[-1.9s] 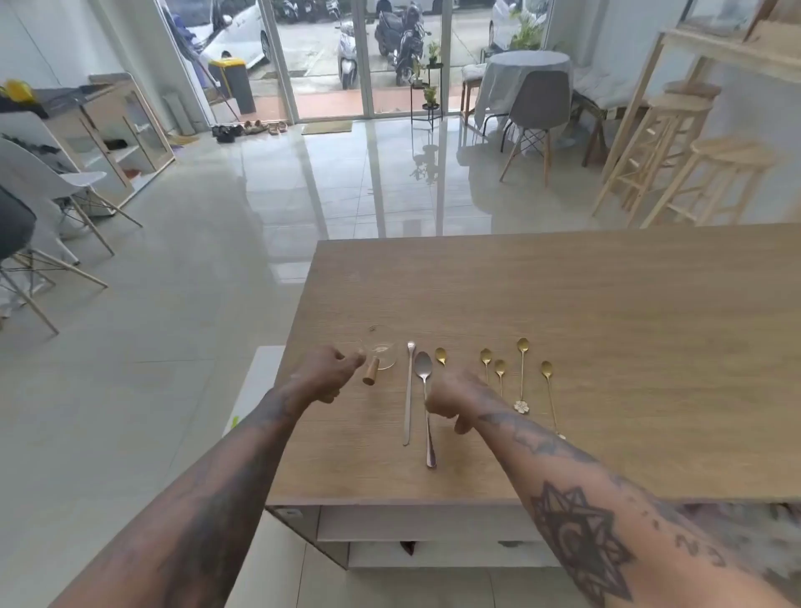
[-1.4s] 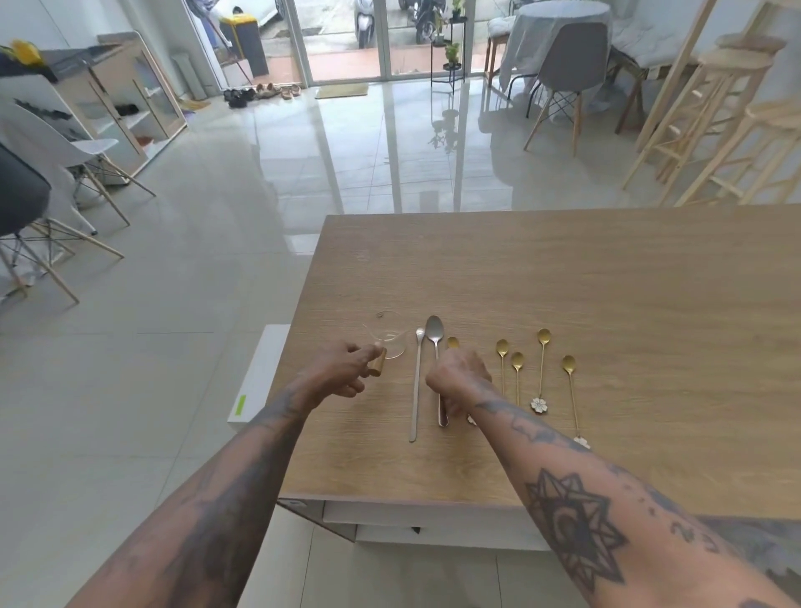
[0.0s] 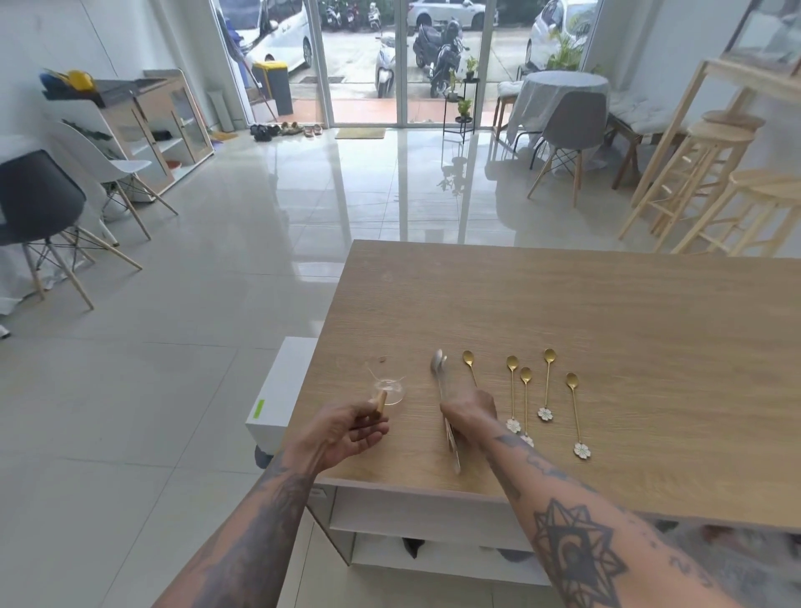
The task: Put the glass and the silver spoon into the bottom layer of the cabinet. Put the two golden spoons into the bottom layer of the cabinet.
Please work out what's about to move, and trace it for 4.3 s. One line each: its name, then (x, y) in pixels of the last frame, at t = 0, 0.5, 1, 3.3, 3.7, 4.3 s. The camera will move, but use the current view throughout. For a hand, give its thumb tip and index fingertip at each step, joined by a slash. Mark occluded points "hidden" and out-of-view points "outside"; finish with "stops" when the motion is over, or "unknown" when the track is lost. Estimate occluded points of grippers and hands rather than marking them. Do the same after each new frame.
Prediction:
small glass with wooden handle: (387, 390) (355, 423) (328, 486) hidden (369, 496) (369, 496)
pair of long silver spoons: (446, 407) (427, 451) (447, 528) (386, 488) (404, 502) (404, 502)
left hand: (379, 407)/(384, 415) (345, 443)/(355, 446) (319, 515)/(336, 511) unknown
right hand: (459, 405)/(456, 412) (431, 441)/(425, 440) (443, 509)/(428, 498) (414, 482)/(415, 485) unknown

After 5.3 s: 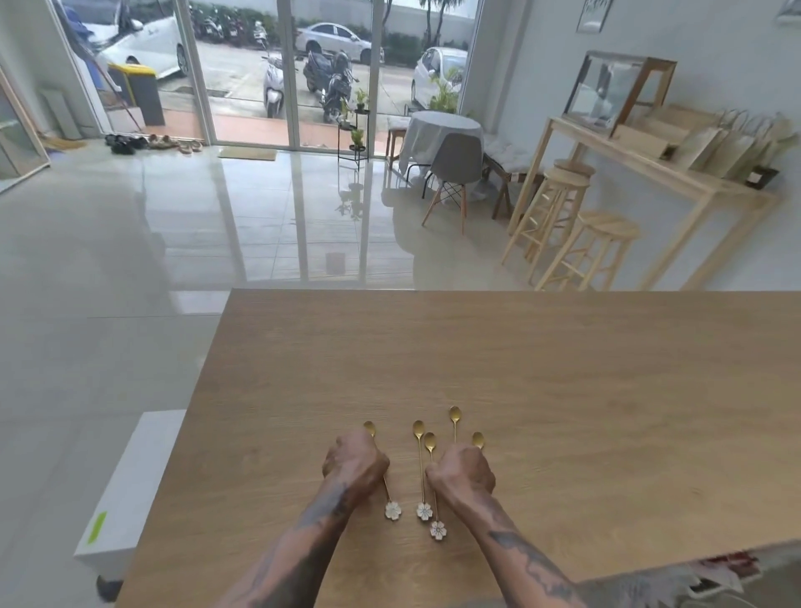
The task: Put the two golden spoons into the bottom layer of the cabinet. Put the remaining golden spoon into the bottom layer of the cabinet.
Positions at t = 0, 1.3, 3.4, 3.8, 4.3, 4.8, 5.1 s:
golden spoon with flower end: (382, 473) outside (327, 587) stops
golden spoon with flower end: (434, 486) outside (350, 577) stops
pair of golden flower spoons: (437, 460) (437, 460) (437, 460) (437, 460) (437, 460) (440, 449) (435, 477)
golden spoon with flower end: (479, 448) (479, 448) (479, 448) (479, 448) (479, 448) (483, 482) (490, 492)
left hand: (371, 458)/(375, 463) outside outside outside (452, 454)/(417, 458) (429, 438)/(429, 439) (438, 459)/(441, 466)
right hand: (442, 464)/(442, 475) (547, 599)/outside (403, 578)/(411, 601) outside (512, 481)/(506, 488) (492, 461)/(491, 460) (493, 473)/(488, 479)

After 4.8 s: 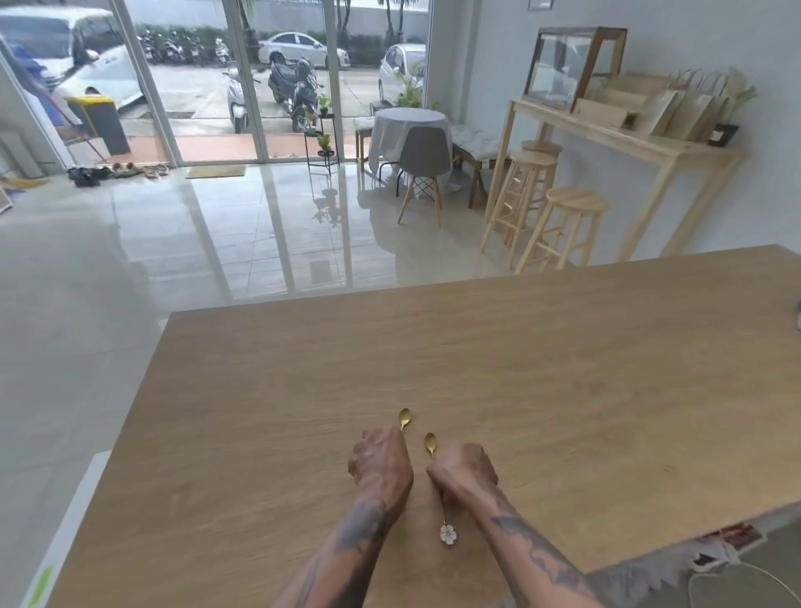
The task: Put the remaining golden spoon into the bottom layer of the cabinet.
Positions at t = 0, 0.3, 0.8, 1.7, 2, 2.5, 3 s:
pair of golden flower spoons: (392, 459) (384, 491) (393, 491) outside outside outside (287, 607)
golden spoon with flower end: (439, 489) (444, 500) (492, 503) outside outside outside (323, 598)
left hand: (376, 448)/(380, 449) (387, 471)/(388, 478) (397, 471)/(401, 489) outside outside outside (282, 593)/(275, 590)
right hand: (444, 465)/(448, 464) (444, 479)/(443, 485) (487, 475)/(491, 507) outside outside outside (306, 572)/(314, 582)

